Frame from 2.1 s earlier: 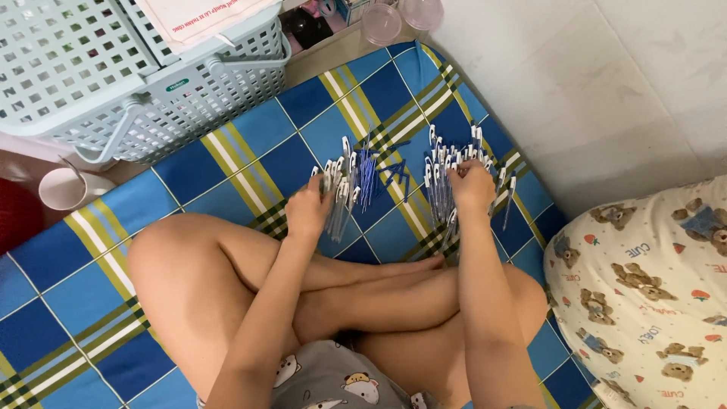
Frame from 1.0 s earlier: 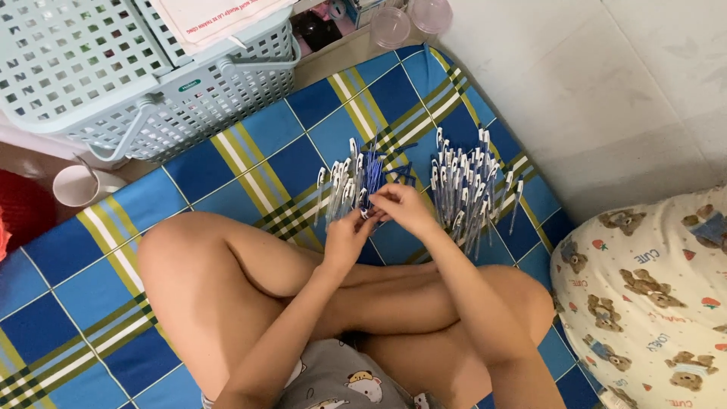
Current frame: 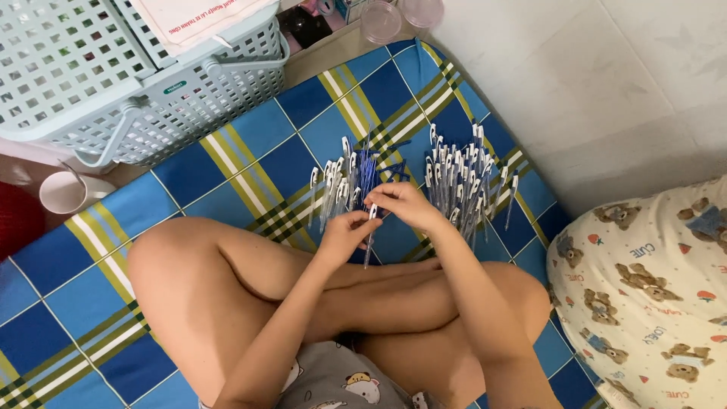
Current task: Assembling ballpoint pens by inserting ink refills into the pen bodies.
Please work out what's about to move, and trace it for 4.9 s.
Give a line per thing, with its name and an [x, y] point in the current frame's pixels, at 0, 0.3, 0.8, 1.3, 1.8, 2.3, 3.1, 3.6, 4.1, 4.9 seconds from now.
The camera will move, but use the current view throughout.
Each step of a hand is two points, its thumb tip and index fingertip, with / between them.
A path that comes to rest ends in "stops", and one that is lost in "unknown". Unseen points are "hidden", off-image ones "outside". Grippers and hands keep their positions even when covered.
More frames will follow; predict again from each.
clear pen with white clip: [370, 231] [369, 234] [367, 246] [365, 221] hidden hidden hidden hidden hidden hidden
clear pen with white clip: hidden hidden hidden hidden hidden [467, 200] [371, 222] [371, 228] [379, 214] hidden
left hand: [378, 222]/[376, 225] [378, 222]/[378, 227] [380, 232]/[381, 235] [378, 205]/[363, 180] [343, 203]/[327, 185] [345, 207]/[341, 191] [373, 226]/[374, 223] [374, 231]/[374, 223] [383, 211]/[374, 184] [328, 204]/[316, 184]
right hand: [368, 192]/[364, 200] [372, 200]/[372, 189] [393, 175]/[387, 166] [425, 175]/[432, 173] [452, 211]/[462, 220] [449, 188]/[466, 205] [378, 187]/[381, 192] [435, 146]/[435, 161] [390, 197]/[401, 201] [447, 180]/[451, 195]

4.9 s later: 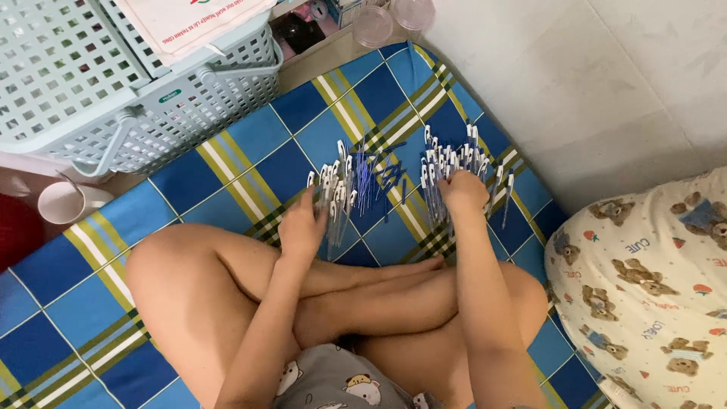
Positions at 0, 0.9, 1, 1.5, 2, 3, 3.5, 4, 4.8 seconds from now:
clear pen with white clip: [446, 191] [358, 226] [361, 229] [363, 241] [366, 214] hidden hidden hidden hidden
clear pen with white clip: hidden hidden hidden hidden hidden [396, 212] [358, 226] [362, 231] hidden
left hand: [323, 208]/[311, 188] [363, 226]/[362, 222] [369, 230]/[365, 216] [367, 230]/[371, 227] [369, 200]/[358, 182] [333, 200]/[324, 179] [361, 233]/[358, 219] [364, 233]/[363, 211] [372, 198]/[365, 170]
right hand: [442, 181]/[446, 195] [365, 196]/[364, 197] [370, 189]/[369, 190] [395, 167]/[382, 170] [394, 176]/[399, 175] [393, 200]/[401, 179] [363, 191]/[362, 196] [417, 151]/[412, 162] [405, 184]/[415, 190]

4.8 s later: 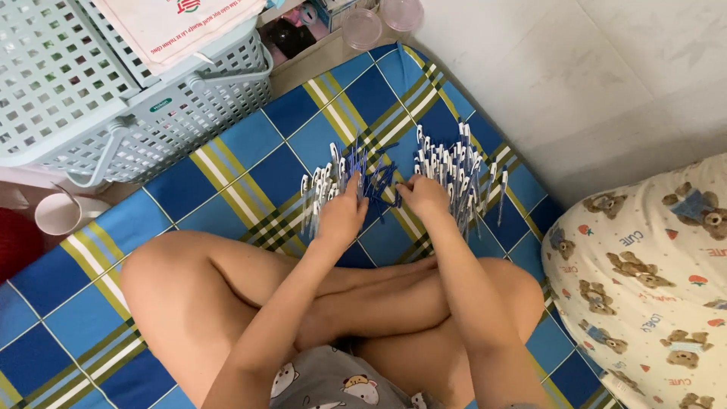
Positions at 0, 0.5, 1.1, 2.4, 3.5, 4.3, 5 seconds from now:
blue ink refill: hidden hidden [355, 230] [376, 192] [362, 202] hidden hidden
left hand: [364, 201]/[356, 174] [318, 221]/[314, 226] [341, 212]/[342, 207] [341, 222]/[349, 217] [340, 223]/[348, 218] [341, 220]/[347, 215] [341, 219]/[346, 211]
right hand: [397, 187]/[407, 192] [377, 198]/[383, 198] [347, 233]/[351, 236] [399, 168]/[392, 170] [367, 204]/[365, 199] [565, 206]/[570, 228] [379, 180]/[367, 182]

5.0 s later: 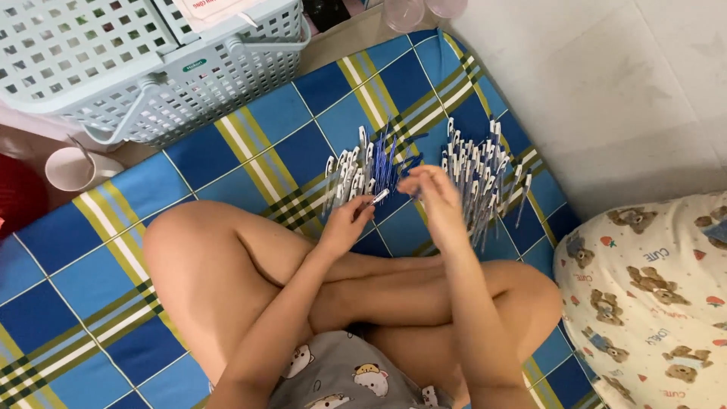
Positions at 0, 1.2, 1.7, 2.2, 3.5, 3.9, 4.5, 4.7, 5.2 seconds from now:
clear pen with white clip: [369, 203] [369, 205] [371, 205] [370, 204] [305, 168] stops
clear pen with white clip: hidden hidden hidden hidden hidden [340, 198] [368, 195] stops
blue ink refill: hidden hidden hidden hidden hidden [386, 187] [409, 168] [414, 165] [404, 165]
left hand: [371, 207]/[375, 199] [370, 208]/[377, 196] [371, 209]/[378, 199] [372, 210]/[377, 198] [351, 212]/[335, 206] [344, 201]/[338, 201] [362, 205]/[365, 195] stops
right hand: [423, 173]/[409, 174] [403, 180]/[399, 172] [401, 181]/[397, 175] [393, 184]/[396, 182] [381, 193]/[387, 194] [389, 191]/[388, 192] [403, 176]/[402, 175] [396, 179]/[396, 180] [400, 183]/[401, 169]

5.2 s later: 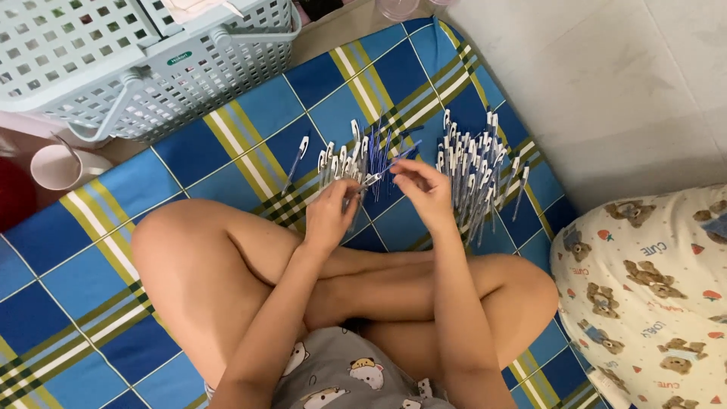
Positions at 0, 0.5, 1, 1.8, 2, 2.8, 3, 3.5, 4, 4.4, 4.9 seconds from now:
clear pen with white clip: [359, 189] [362, 190] [359, 185] [360, 187] [361, 189] [297, 164] [279, 163] stops
clear pen with white clip: hidden hidden hidden hidden hidden hidden hidden hidden [334, 194] [333, 193] [349, 192]
blue ink refill: hidden hidden hidden hidden hidden hidden hidden hidden hidden [378, 179] [393, 164]
small blue pen plunger: hidden hidden [403, 181] [393, 169] [389, 175] hidden hidden hidden hidden hidden hidden
left hand: [358, 197]/[357, 189] [359, 197]/[361, 191] [358, 191]/[360, 182] [358, 191]/[363, 184] [359, 192]/[363, 186] [303, 166]/[298, 161] [292, 164]/[273, 153] [343, 186]/[331, 190] [341, 202]/[330, 186] [342, 199]/[330, 185] [347, 199]/[350, 188]
right hand: [394, 176]/[395, 163] [389, 180]/[393, 180] [398, 187]/[400, 183] [400, 166]/[397, 159] [392, 172]/[391, 170] [387, 170]/[384, 165] [387, 171]/[383, 168] [400, 173]/[399, 172] [379, 185]/[383, 185] [376, 188]/[382, 188] [386, 170]/[382, 170]

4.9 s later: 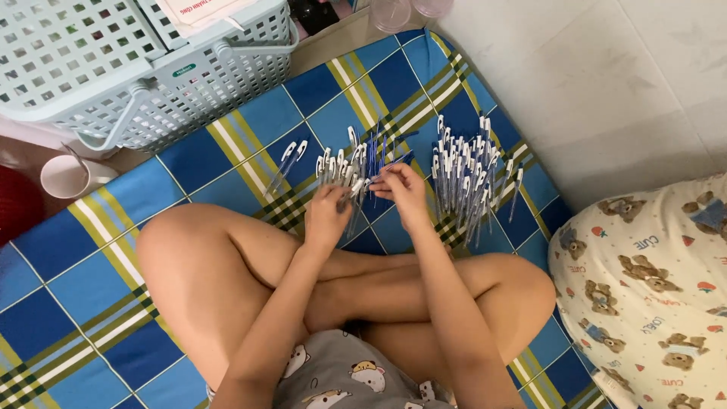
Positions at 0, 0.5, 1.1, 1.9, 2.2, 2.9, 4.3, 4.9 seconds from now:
clear pen with white clip: [349, 195] [355, 194] [355, 192] [354, 194] [354, 190] [355, 192] [281, 171] [281, 171]
clear pen with white clip: hidden hidden hidden hidden hidden hidden [347, 188] [368, 184]
blue ink refill: hidden hidden hidden hidden hidden hidden [379, 182] [413, 159]
small blue pen plunger: hidden hidden [417, 177] [394, 176] [397, 171] [394, 170] hidden hidden
left hand: [347, 202]/[350, 191] [351, 200]/[357, 192] [362, 194]/[359, 186] [357, 197]/[357, 190] [360, 193]/[358, 188] [358, 196]/[358, 189] [349, 187]/[346, 173] [353, 198]/[359, 189]
right hand: [384, 172]/[380, 172] [382, 172]/[380, 173] [414, 181]/[418, 175] [402, 171]/[397, 168] [400, 168]/[398, 170] [395, 169]/[393, 171] [377, 196]/[383, 184] [407, 164]/[403, 164]

